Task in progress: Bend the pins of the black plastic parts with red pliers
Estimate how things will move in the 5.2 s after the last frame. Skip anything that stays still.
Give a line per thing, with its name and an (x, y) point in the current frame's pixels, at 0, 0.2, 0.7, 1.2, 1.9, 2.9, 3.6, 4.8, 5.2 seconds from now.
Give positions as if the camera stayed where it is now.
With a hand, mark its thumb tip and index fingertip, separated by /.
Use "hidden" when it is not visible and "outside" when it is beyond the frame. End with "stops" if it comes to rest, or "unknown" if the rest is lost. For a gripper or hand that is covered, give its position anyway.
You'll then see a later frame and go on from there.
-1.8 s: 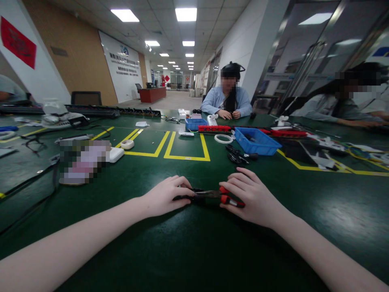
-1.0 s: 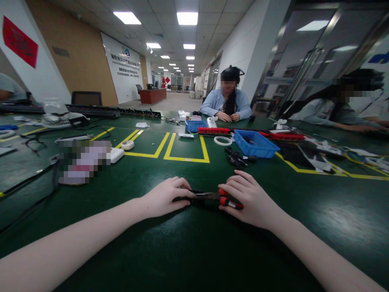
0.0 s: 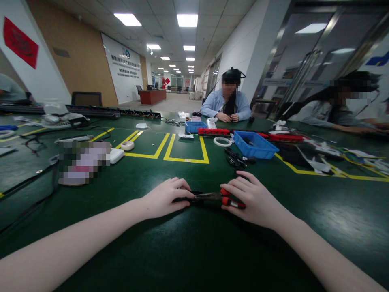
right hand: (225, 203)/(220, 190) (224, 204)/(219, 190) (223, 206)/(218, 190) (222, 207)/(218, 191) (222, 209)/(217, 193) (224, 206)/(219, 191) (223, 207)/(218, 192) (222, 210)/(216, 193) (222, 212)/(217, 194)

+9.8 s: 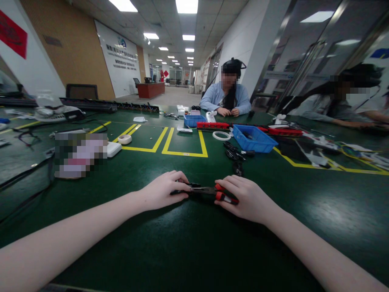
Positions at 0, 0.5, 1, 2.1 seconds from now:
left hand: (185, 196)/(192, 193) (189, 201)/(190, 193) (189, 210)/(188, 195) (187, 210)/(198, 185)

